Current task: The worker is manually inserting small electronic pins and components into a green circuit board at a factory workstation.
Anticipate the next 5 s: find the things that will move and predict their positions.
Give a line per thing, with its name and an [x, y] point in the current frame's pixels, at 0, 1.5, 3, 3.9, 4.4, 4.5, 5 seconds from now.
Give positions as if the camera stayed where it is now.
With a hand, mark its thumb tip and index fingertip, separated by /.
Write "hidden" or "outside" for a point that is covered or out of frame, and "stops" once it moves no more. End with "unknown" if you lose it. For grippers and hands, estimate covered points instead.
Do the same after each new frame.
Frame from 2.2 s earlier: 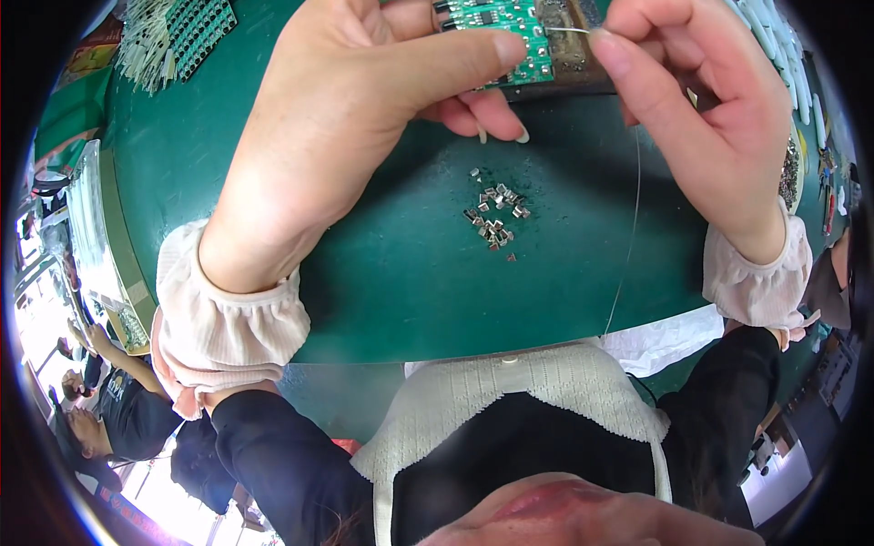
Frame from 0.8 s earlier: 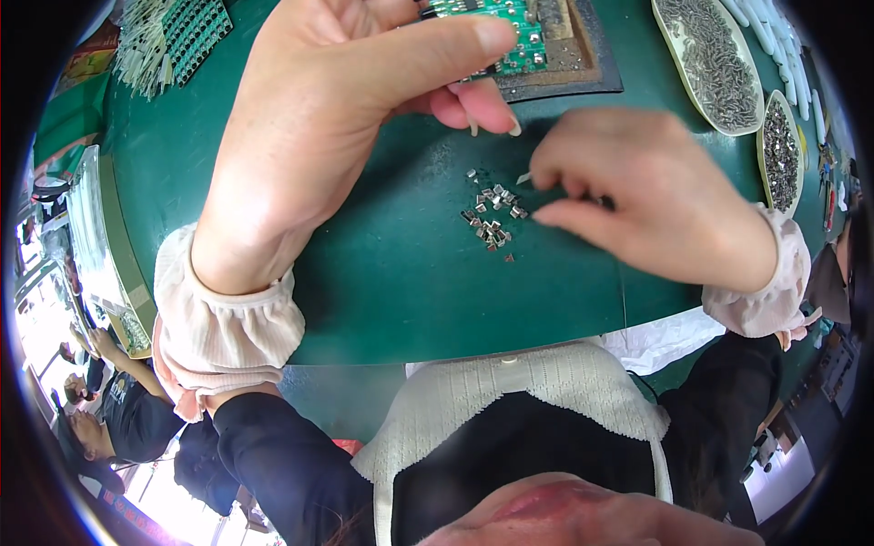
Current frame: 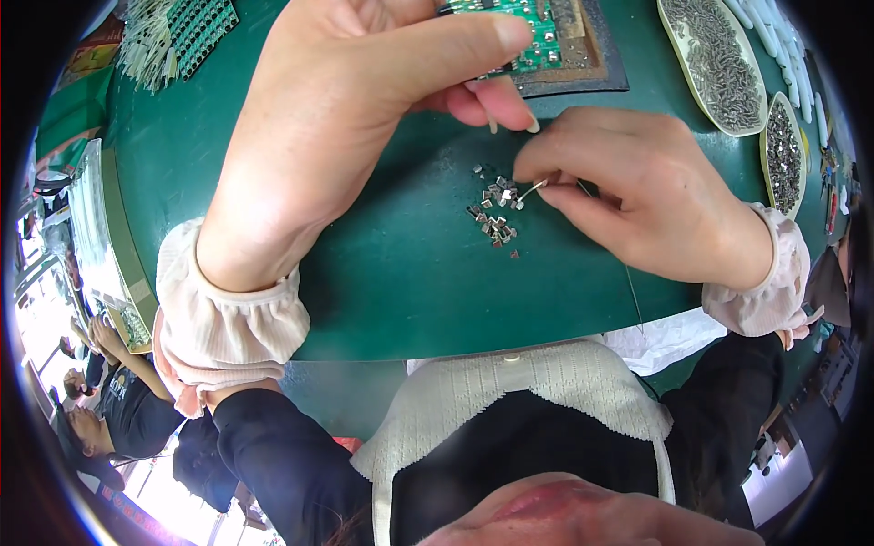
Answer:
green circuit board: [522, 25] [491, 26] [509, 32] [501, 48] [508, 53] stops
thin solder wire: [628, 276] [629, 261] [641, 204] [629, 175] [634, 188] [636, 188] [636, 181]
left hand: [522, 27]/outside [510, 56]/[483, 1] [508, 7]/outside [517, 70]/[508, 8] [510, 89]/[510, 20] [507, 92]/[511, 21] [518, 101]/[518, 33]
right hand: [554, 190]/[551, 178] [567, 178]/[564, 169] [587, 121]/[599, 115] [595, 88]/[581, 63] [593, 108]/[578, 88] [601, 108]/[586, 85] [598, 103]/[593, 81]

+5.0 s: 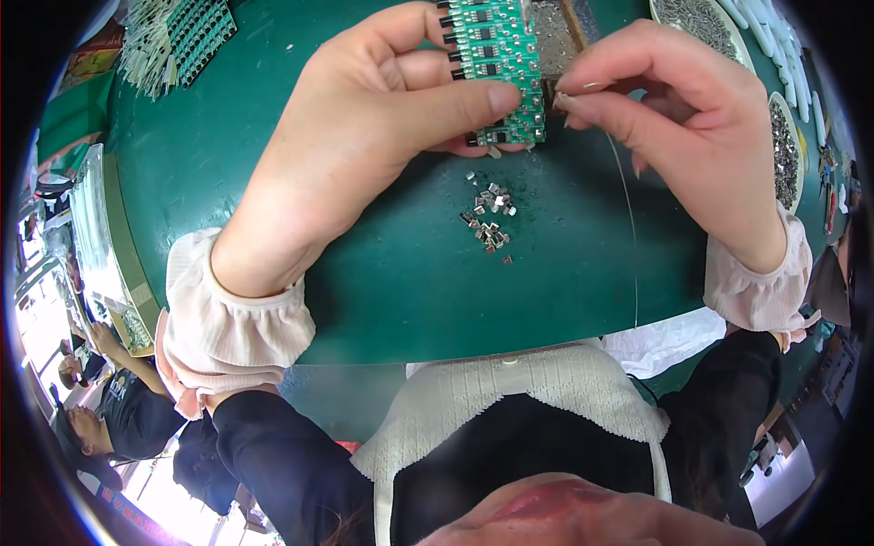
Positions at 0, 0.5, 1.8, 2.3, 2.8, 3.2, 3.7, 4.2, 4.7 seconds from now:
green circuit board: [498, 63] [492, 65] [493, 46] [512, 40] [522, 49] [520, 58] [522, 55] [497, 49] [498, 68]
thin solder wire: [625, 191] [647, 248] [662, 193] [629, 170] [622, 168] [628, 175] [610, 287] [594, 250] [594, 182]
left hand: [506, 113]/[508, 43] [492, 92]/[507, 51] [497, 71]/outside [502, 33]/outside [505, 25]/outside [507, 28]/outside [531, 19]/outside [493, 51]/outside [494, 81]/[513, 22]
right hand: [587, 113]/[582, 91] [574, 125]/[558, 98] [568, 48]/[590, 46] [581, 47]/[606, 49] [569, 51]/[598, 51] [571, 44]/[604, 44] [529, 220]/[529, 194] [551, 202]/[547, 185] [555, 105]/[556, 83]

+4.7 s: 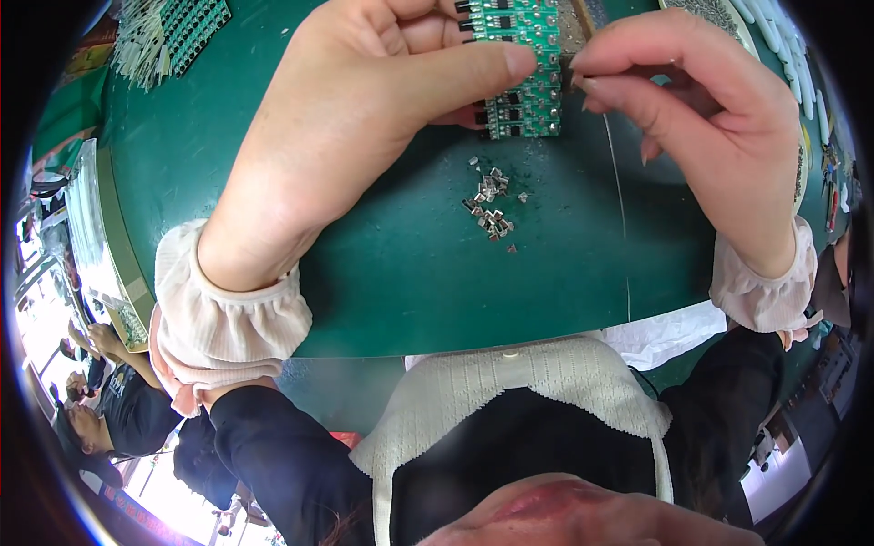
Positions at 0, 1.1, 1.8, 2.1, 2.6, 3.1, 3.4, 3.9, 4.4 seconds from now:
green circuit board: [519, 48] [527, 56] [534, 43] [536, 42] [540, 42] [530, 44] [526, 45] [522, 51] [525, 67]
thin solder wire: [616, 172] [654, 188] [674, 176] [669, 171] [664, 167] [668, 175] [638, 277] [628, 266] [634, 181]
left hand: [516, 60]/[534, 2] [519, 80]/[519, 6] [509, 14]/outside [511, 9]/outside outside outside outside [506, 38]/outside [512, 51]/[510, 8]
right hand: [577, 90]/[580, 66] [603, 101]/[606, 47] [614, 45]/[642, 41] [613, 30]/[638, 27] [601, 30]/[625, 22] [605, 34]/[639, 34] [562, 202]/[567, 177] [591, 197]/[577, 186] [614, 81]/[623, 71]

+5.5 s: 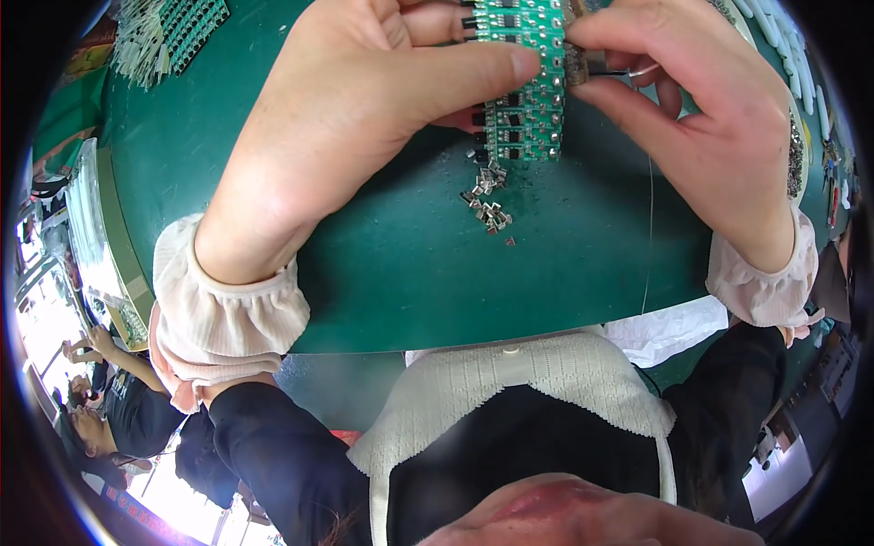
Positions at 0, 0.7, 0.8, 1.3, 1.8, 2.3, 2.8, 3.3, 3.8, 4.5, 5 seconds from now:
green circuit board: [522, 66] [499, 47] [510, 45] [506, 43] [502, 42] [498, 54] [479, 31] [474, 34] [464, 27] [449, 8] [455, 89]
thin solder wire: [651, 184] [663, 165] [667, 165] [661, 163] [660, 161] [656, 176] [618, 261] [611, 267] [605, 250] [616, 208] [605, 239]
left hand: [517, 84]/[517, 14] [474, 9]/outside [487, 2]/outside unknown
right hand: [596, 91]/[581, 43] [584, 25]/[603, 19] [591, 29]/[614, 23] [580, 19]/[610, 18] [586, 14]/[616, 22] [593, 28]/[618, 38] [533, 174]/[525, 156] [520, 187]/[508, 166] [538, 176]/[526, 153] [566, 140]/[555, 122] [548, 148]/[541, 128]

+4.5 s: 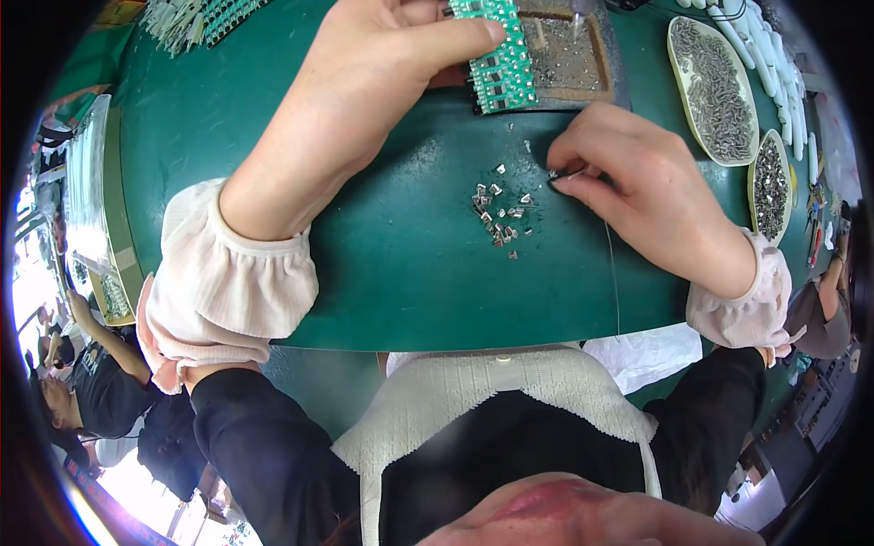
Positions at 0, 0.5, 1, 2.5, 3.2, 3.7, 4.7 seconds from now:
green circuit board: [494, 44] [484, 117] [509, 116] [525, 131] [529, 82] stops
thin solder wire: [609, 239] [598, 265] [606, 207] [626, 233] [649, 206] [642, 202] [637, 214]
left hand: [491, 28]/outside [486, 93]/[482, 77] [517, 89]/[511, 61] [530, 110]/[522, 68] [515, 40]/[502, 6] [510, 49]/[490, 2] [509, 45]/outside
right hand: [572, 175]/[566, 159] [559, 181]/[556, 163] [581, 123]/[578, 107] [580, 142]/[576, 110] [608, 88]/[621, 91] [608, 89]/[614, 85] [611, 116]/[619, 109]

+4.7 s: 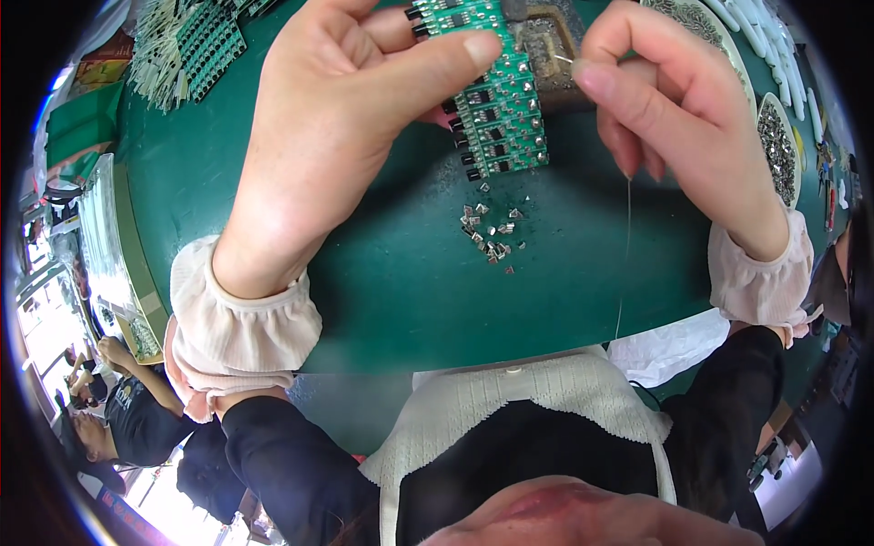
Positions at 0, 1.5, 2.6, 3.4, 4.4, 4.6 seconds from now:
green circuit board: [489, 82] [480, 114] [496, 150] [503, 152] [493, 136] [496, 105]
thin solder wire: [630, 202] [583, 251] [579, 218] [605, 222] [607, 185] [661, 204]
left hand: [462, 52]/outside [470, 67]/[457, 53] [500, 110]/[497, 90] [489, 98]/[488, 85] [438, 155]/[404, 95] [478, 62]/[437, 34]
right hand: [586, 103]/[594, 94] [556, 204]/[550, 188] [559, 131]/[544, 113] [567, 148]/[550, 110] [592, 105]/[585, 79] [568, 92]/[570, 84]

